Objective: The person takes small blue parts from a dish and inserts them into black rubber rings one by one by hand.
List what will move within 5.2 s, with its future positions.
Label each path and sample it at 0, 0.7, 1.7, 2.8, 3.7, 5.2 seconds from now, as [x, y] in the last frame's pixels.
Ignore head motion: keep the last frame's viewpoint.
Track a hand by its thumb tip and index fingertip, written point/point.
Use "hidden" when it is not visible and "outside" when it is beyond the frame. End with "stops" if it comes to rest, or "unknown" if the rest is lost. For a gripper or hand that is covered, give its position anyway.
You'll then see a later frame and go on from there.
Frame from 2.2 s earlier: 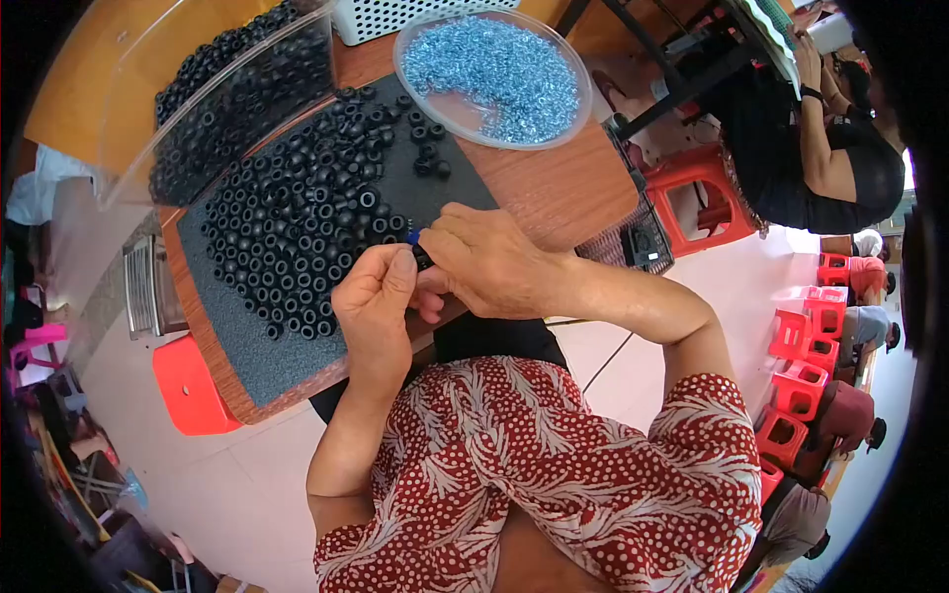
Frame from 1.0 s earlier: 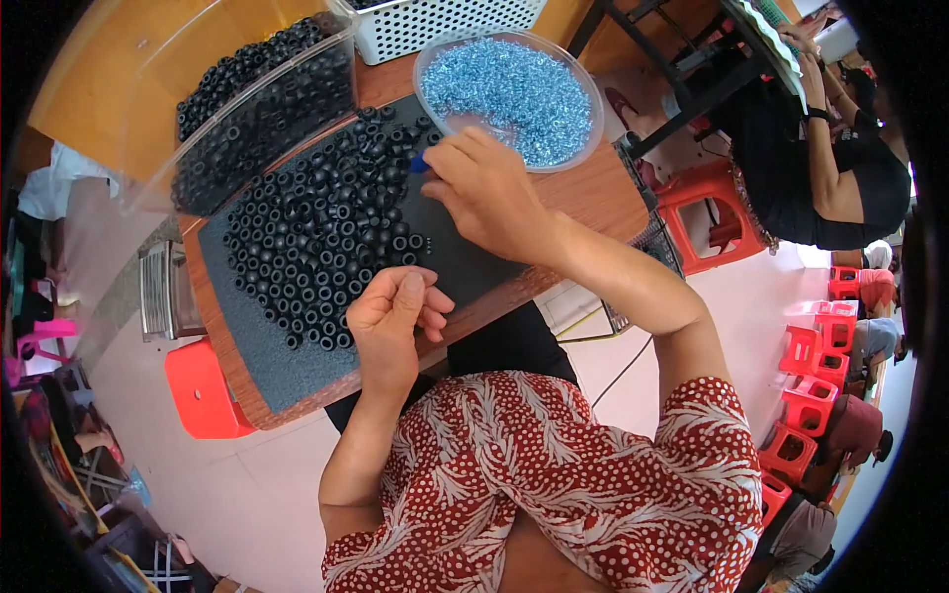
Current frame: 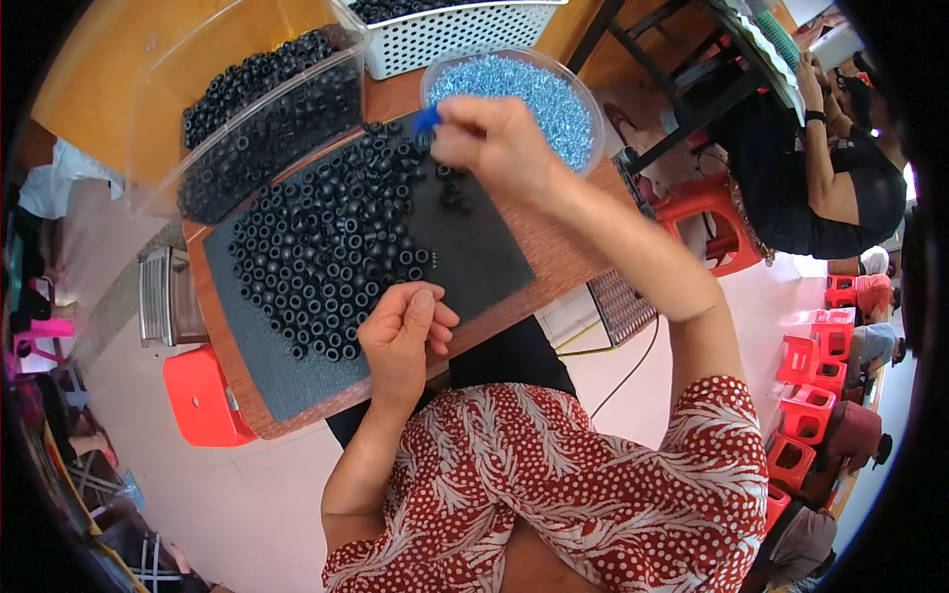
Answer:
black rubber ring: hidden hidden [427, 279] hidden [419, 320] [424, 302]
left hand: [425, 290]/[439, 291] [415, 294]/[429, 291] [427, 293]/[417, 271] [435, 318]/[435, 296] [414, 322]/[415, 307] [425, 307]/[424, 287]
right hand: [437, 140]/[444, 132] [434, 247]/[440, 227] [444, 279]/[445, 257] [453, 325]/[454, 302] [436, 245]/[430, 226] [440, 299]/[459, 298]

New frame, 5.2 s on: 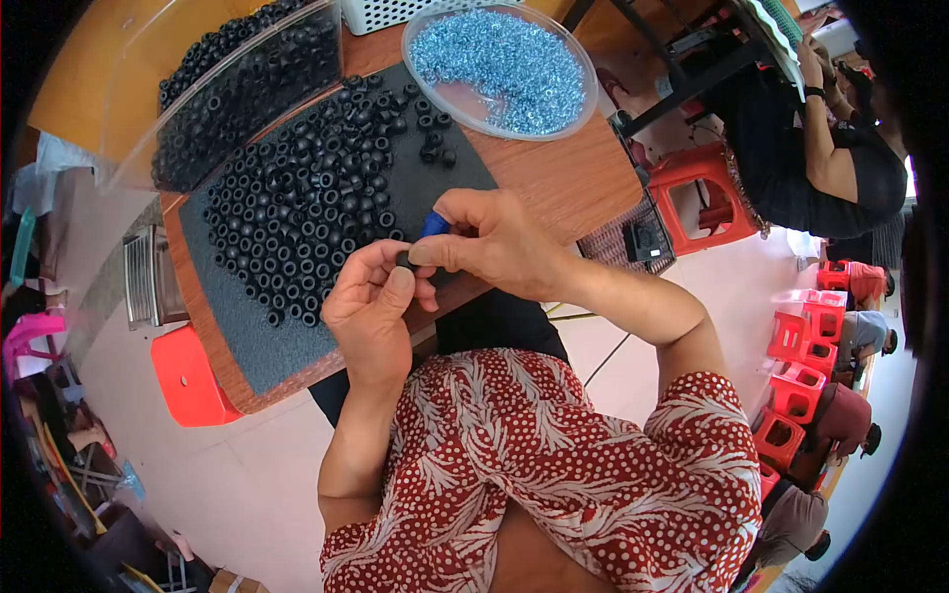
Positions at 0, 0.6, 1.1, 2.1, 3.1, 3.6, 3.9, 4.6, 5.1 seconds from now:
black rubber ring: [405, 259] [414, 252] [412, 255] [415, 259] [424, 252] [427, 255] [430, 254] [432, 253] [444, 252]
left hand: [405, 265]/[404, 244] [409, 256]/[416, 236] [398, 257]/[414, 238] [403, 261]/[421, 243] [420, 258]/[419, 234] [426, 262]/[427, 238] [431, 261]/[431, 239] [430, 258]/[433, 239] [439, 254]/[450, 240]
right hand: [421, 256]/[443, 255] [429, 246]/[439, 245] [424, 232]/[444, 230] [421, 179]/[417, 162] [449, 255]/[450, 234] [455, 254]/[463, 241] [457, 251]/[463, 239] stops

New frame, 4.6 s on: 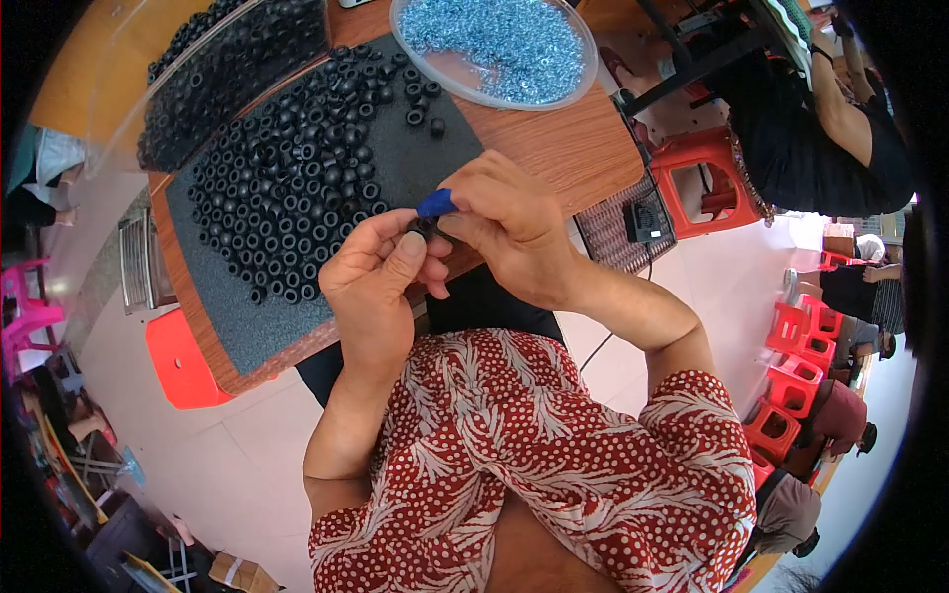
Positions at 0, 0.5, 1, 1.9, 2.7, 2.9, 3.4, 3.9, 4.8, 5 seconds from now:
black rubber ring: [420, 228] [432, 227] [431, 232] hidden [429, 250] [430, 249] [433, 241] [440, 249] [432, 228] [435, 230]
left hand: [417, 233]/[421, 213] [426, 229]/[439, 215] [416, 228]/[430, 226] [425, 232]/[437, 235] [418, 251]/[430, 231] [420, 250]/[433, 232] [420, 239]/[435, 233] [422, 243]/[450, 240] [417, 230]/[435, 214] [424, 234]/[447, 224]
right hand: [450, 223]/[447, 205] [451, 221]/[451, 209] [448, 253]/[453, 207] [445, 259]/[467, 242] [451, 262]/[451, 229] [448, 264]/[457, 235] [450, 261]/[448, 225] [454, 259]/[464, 235] [447, 247]/[448, 214] [451, 245]/[458, 218]

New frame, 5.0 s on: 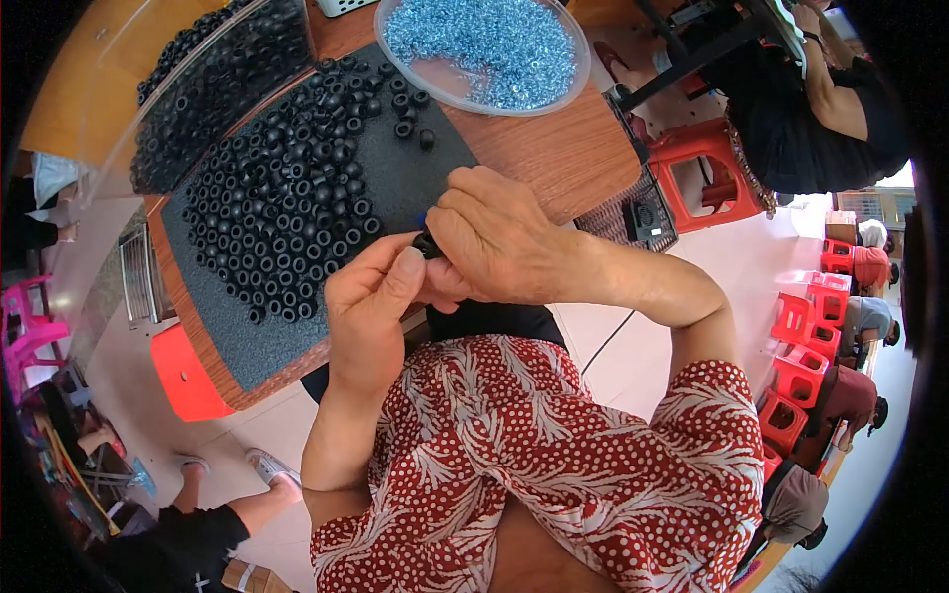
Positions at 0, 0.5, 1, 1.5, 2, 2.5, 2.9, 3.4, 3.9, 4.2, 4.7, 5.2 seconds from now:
black rubber ring: [426, 139] [426, 139] [426, 139] [426, 139] [426, 139] [409, 185] [397, 224] [398, 239] [398, 255] [391, 253] [410, 247] [415, 243]
left hand: [415, 250]/[439, 237] [419, 258]/[441, 253] [393, 246]/[434, 251] [401, 245]/[423, 243] [407, 244]/[422, 237] [396, 233]/[410, 222] [385, 233]/[382, 208] [408, 251]/[387, 226] [405, 263]/[393, 240] [404, 263]/[386, 241] [412, 255]/[407, 236] [418, 252]/[411, 233]
right hand: [444, 258]/[449, 232] [438, 284]/[463, 264] [424, 262]/[454, 249] outside [418, 72]/[440, 57] [426, 183]/[429, 165] [414, 228]/[413, 208] [417, 238]/[411, 223] [417, 241]/[416, 240] [409, 246]/[415, 245] [465, 75]/[470, 69] [470, 71]/[461, 61]

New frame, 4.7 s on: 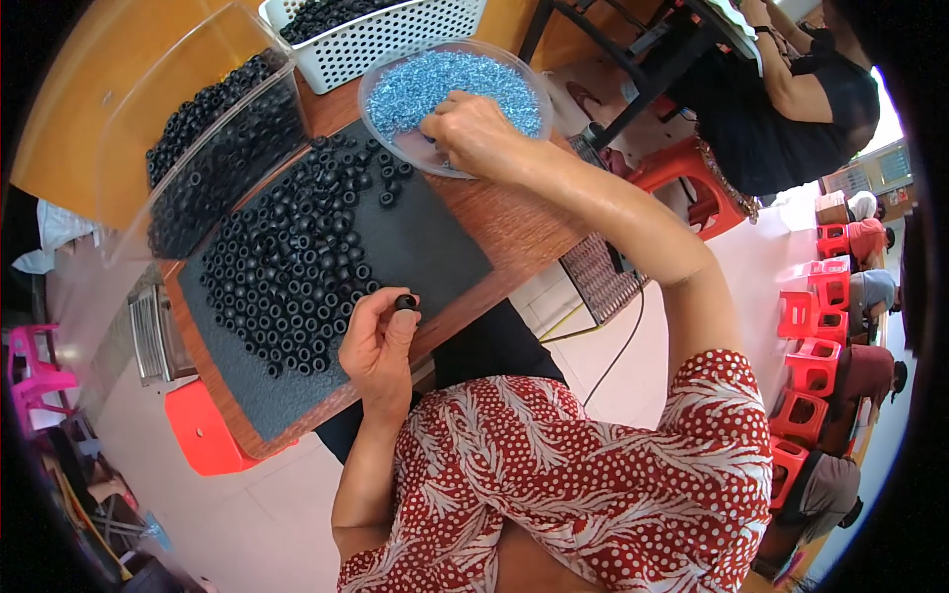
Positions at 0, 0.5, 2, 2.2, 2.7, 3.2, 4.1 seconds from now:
right hand: [441, 142]/[444, 136] [445, 137]/[436, 128] [439, 131]/[442, 123] [420, 134]/[429, 124] [422, 139]/[432, 129] [425, 141]/[431, 132] [418, 275]/[422, 257]

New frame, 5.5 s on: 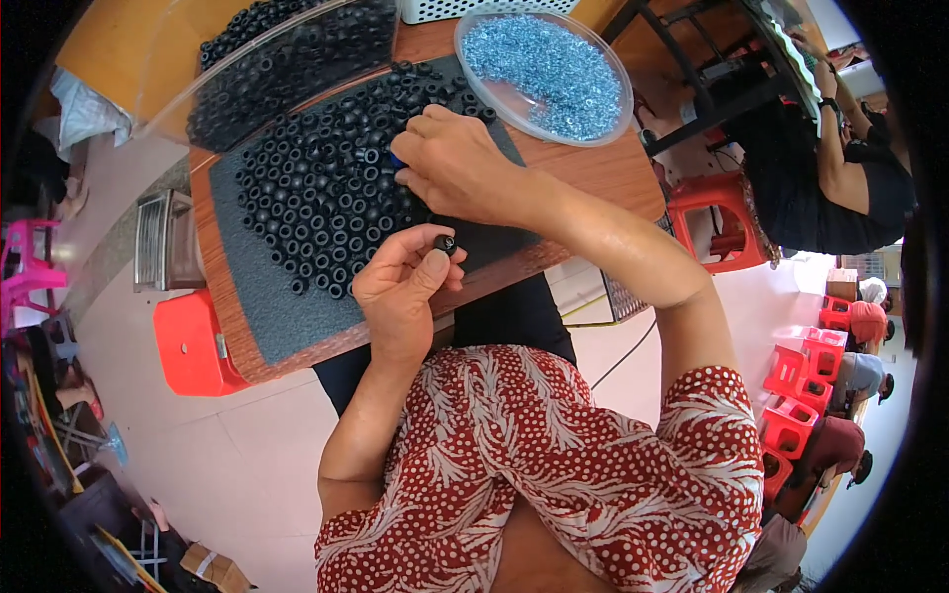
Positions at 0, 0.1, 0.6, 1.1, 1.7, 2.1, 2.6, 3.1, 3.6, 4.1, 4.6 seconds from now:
small blue part: hidden hidden hidden [436, 182] [451, 221] hidden hidden hidden hidden hidden hidden
left hand: [443, 249]/[445, 231] [442, 249]/[444, 230] [443, 247]/[445, 226] [434, 242]/[437, 223] [442, 238]/[440, 218] [445, 242]/[442, 219] [451, 246]/[445, 222] [456, 249]/[449, 226] stops
right hand: [412, 174]/[415, 163] [408, 175]/[412, 164] [409, 170]/[408, 160] [450, 188]/[443, 171] [465, 230]/[462, 215] [472, 241]/[474, 225] [475, 244]/[482, 221] [477, 246]/[481, 225] [475, 240]/[482, 223] [480, 243]/[484, 228] [483, 248]/[485, 230]

